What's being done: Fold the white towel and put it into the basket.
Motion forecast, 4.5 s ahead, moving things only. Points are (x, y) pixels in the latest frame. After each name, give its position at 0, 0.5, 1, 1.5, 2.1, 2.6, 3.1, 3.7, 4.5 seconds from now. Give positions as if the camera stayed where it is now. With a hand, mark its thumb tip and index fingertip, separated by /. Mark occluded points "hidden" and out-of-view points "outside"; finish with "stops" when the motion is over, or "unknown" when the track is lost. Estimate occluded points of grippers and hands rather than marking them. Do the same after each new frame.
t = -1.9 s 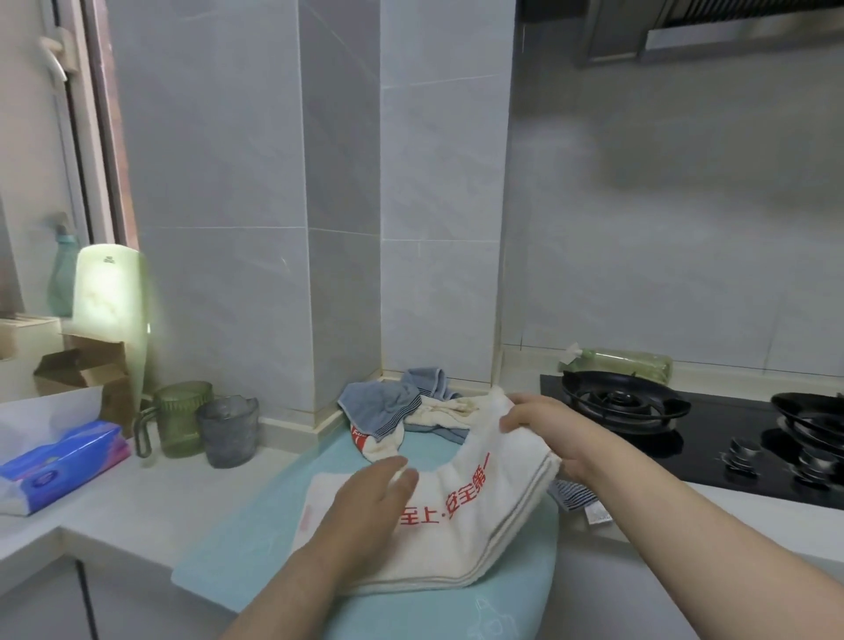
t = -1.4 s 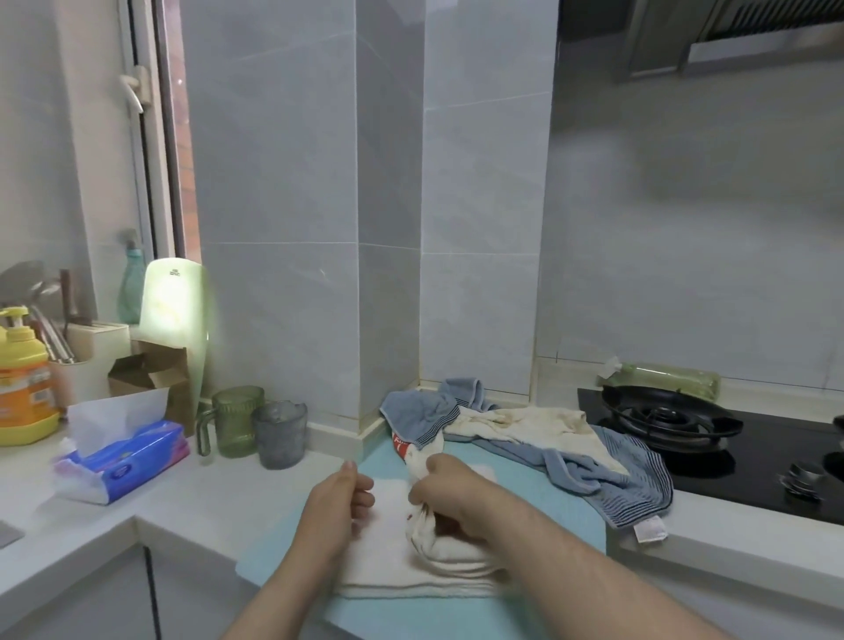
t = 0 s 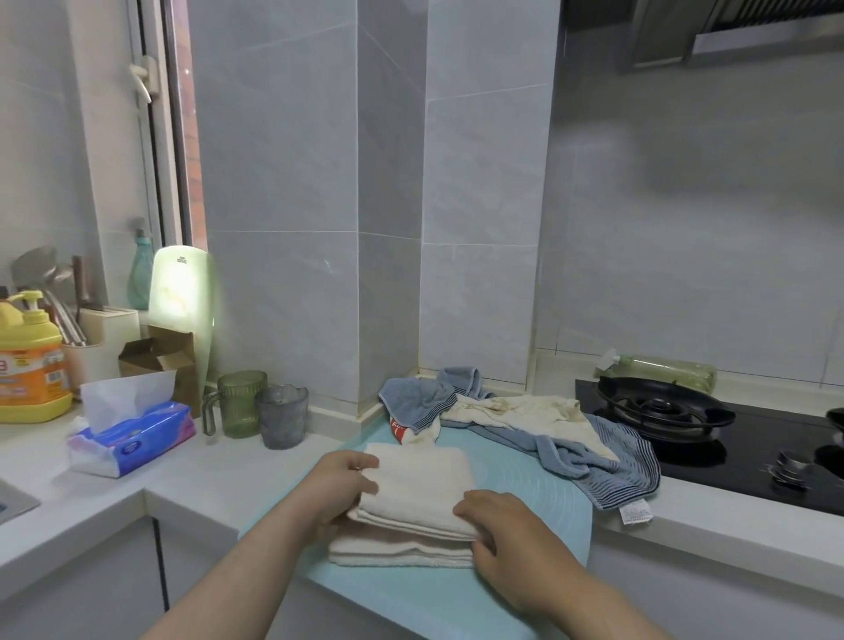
white towel with red lettering: (411, 504) (404, 506) (402, 506) (428, 519) (428, 519) (426, 517) (409, 497) (435, 467) (439, 507)
left hand: (369, 495)/(382, 469) (349, 513)/(364, 486) (340, 481)/(340, 456) (421, 480)/(400, 449) (398, 470)/(371, 447) (401, 475)/(374, 451) (379, 458)/(373, 447) (405, 446)/(416, 420) (390, 510)/(396, 491)
right hand: (477, 533)/(449, 502) (472, 540)/(432, 519) (453, 517)/(431, 513) (444, 454)/(435, 447) (418, 452)/(433, 467) (450, 448)/(463, 468) (449, 486)/(442, 467) (479, 413)/(504, 364) (494, 517)/(476, 483)

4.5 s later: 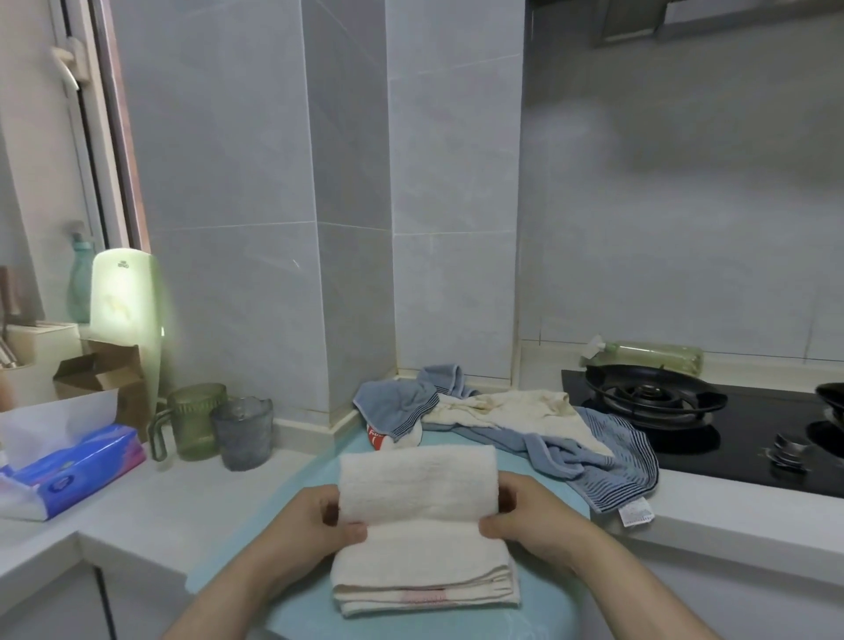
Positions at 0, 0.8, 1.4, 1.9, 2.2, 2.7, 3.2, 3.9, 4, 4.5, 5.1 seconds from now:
white towel with red lettering: (422, 528) (421, 550) (427, 560) (423, 565) (429, 560) (426, 559) (427, 558) (427, 557) (424, 561) (419, 513) (414, 494)
left hand: (366, 536)/(373, 512) (338, 548)/(348, 546) (348, 520)/(365, 521) (386, 512)/(381, 497) (410, 541)/(393, 496) (403, 519)/(394, 507) (402, 522)/(393, 490) (402, 541)/(338, 491) (383, 547)/(329, 496) (381, 505)/(365, 485) (382, 519)/(371, 474)
right hand: (484, 534)/(463, 495) (488, 534)/(468, 525) (507, 543)/(471, 536) (460, 533)/(436, 538) (446, 507)/(448, 534) (461, 495)/(460, 533) (450, 510)/(449, 532) (455, 529)/(495, 483) (455, 546)/(479, 515) (460, 496)/(471, 481) (450, 508)/(459, 460)

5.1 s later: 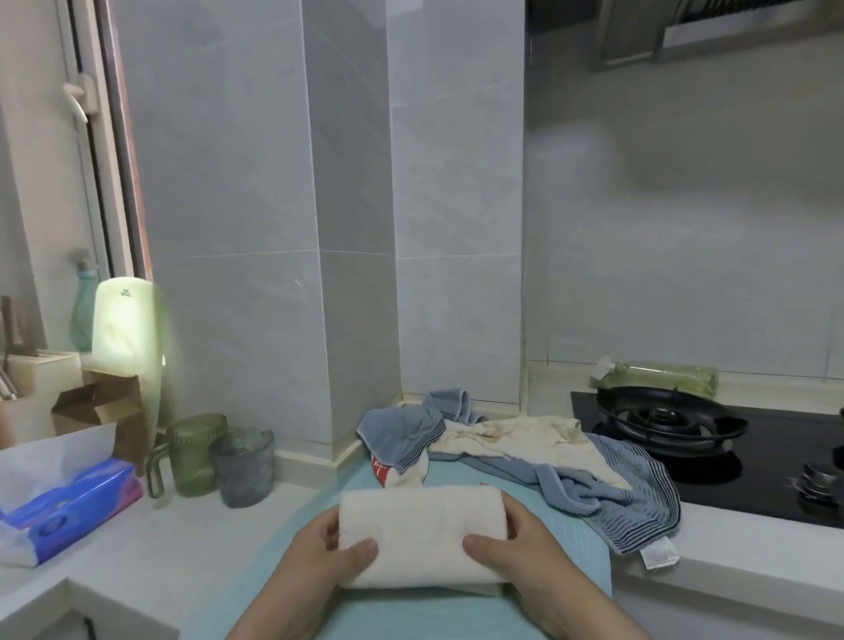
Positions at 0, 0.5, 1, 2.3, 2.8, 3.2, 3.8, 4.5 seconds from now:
white towel with red lettering: (422, 537) (419, 523) (423, 518) (564, 382) outside outside outside outside
left hand: (387, 568)/(376, 513) (386, 553)/(381, 504) (372, 556)/(368, 520) (520, 371)/(500, 399) outside/(808, 356) outside outside outside
right hand: (460, 553)/(468, 497) (463, 518)/(475, 470) (475, 536)/(484, 516) (637, 432)/(628, 401) outside outside outside outside

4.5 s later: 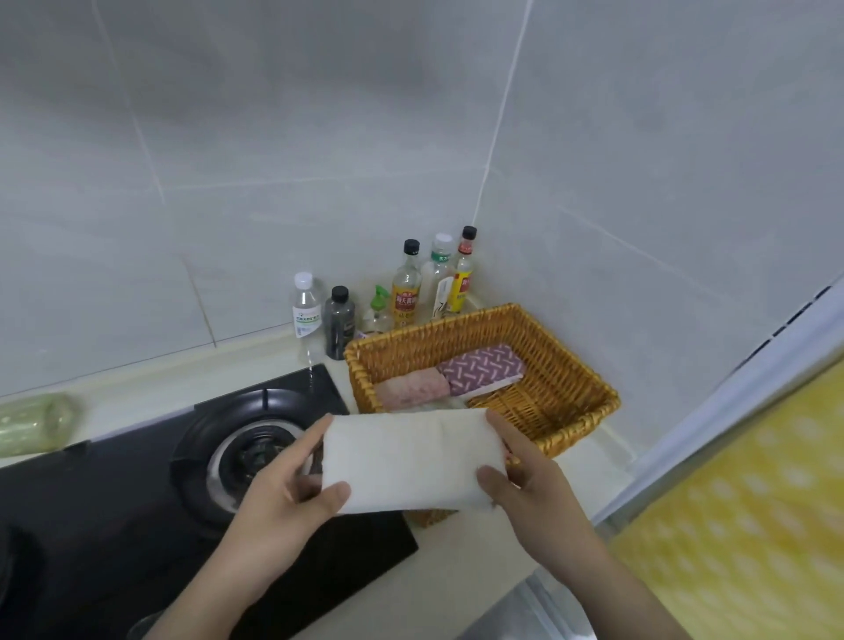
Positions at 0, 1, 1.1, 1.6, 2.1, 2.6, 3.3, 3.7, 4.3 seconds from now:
white towel with red lettering: (413, 461) (548, 375) (542, 376) (522, 387) (518, 385) (524, 384) stops
left hand: (347, 493)/(335, 417) (505, 397)/(499, 377) (502, 396)/(494, 376) (491, 407)/(466, 382) (485, 411)/(458, 375) (495, 394)/(471, 367) (485, 425)/(446, 422) (497, 405)/(465, 386) (488, 407)/(459, 382)
right hand: (475, 462)/(487, 409) (566, 366)/(555, 342) (561, 368)/(551, 346) (540, 380)/(528, 357) (540, 391)/(525, 351) (532, 380)/(520, 352) (507, 373)/(499, 345) (499, 389)/(496, 373) (496, 383)/(492, 347)

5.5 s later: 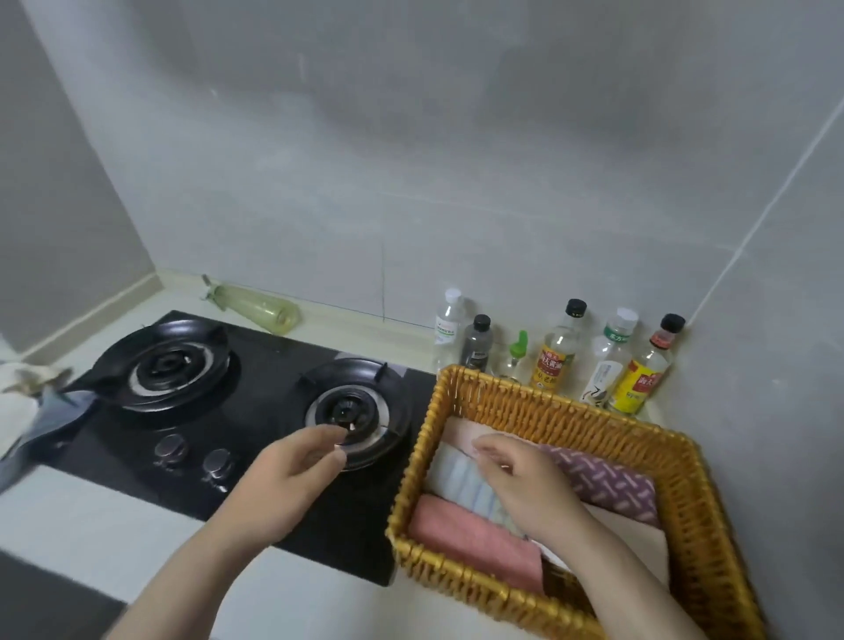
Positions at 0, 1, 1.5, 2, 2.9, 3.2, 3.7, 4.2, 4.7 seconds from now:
stained cream towel with red logo: (26, 383) (26, 383) (26, 383) (26, 383) (26, 383) (26, 383) (9, 392) outside outside
right hand: (477, 454)/(465, 437) outside outside outside outside outside outside outside outside

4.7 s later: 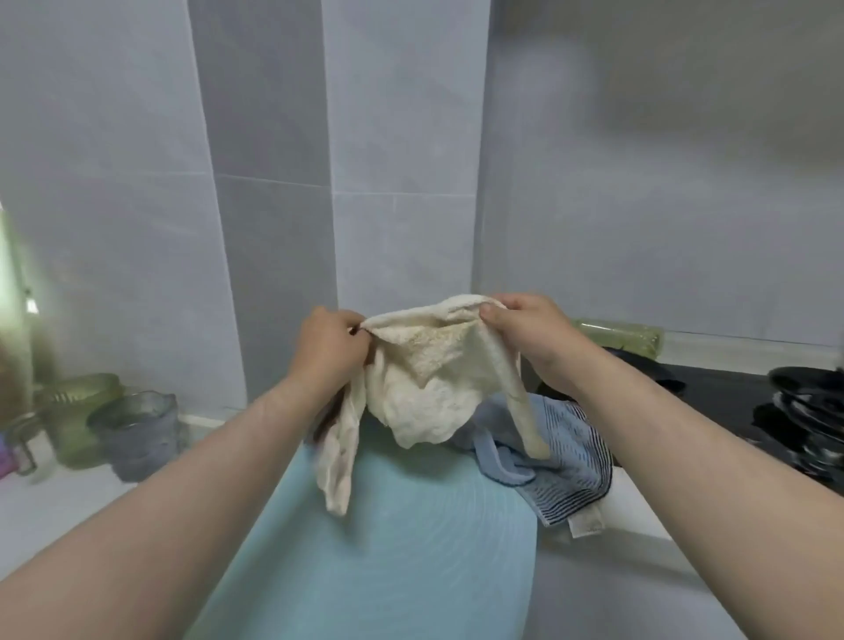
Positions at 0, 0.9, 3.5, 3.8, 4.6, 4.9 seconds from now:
stained cream towel with red logo: (429, 369) (433, 541) (432, 483) (399, 441) (341, 440) (339, 470)
blue towel with striped ends: (527, 449) (471, 431) outside stops
left hand: (359, 333)/(371, 348) (327, 419)/(343, 417) (360, 460)/(376, 430) (258, 310)/(274, 272) (212, 293)/(222, 250) (217, 336)/(234, 298)
right hand: (478, 307)/(469, 318) (448, 478)/(433, 453) (479, 389)/(470, 386) (485, 355)/(458, 361) (518, 407)/(519, 391) (520, 495)/(529, 476)

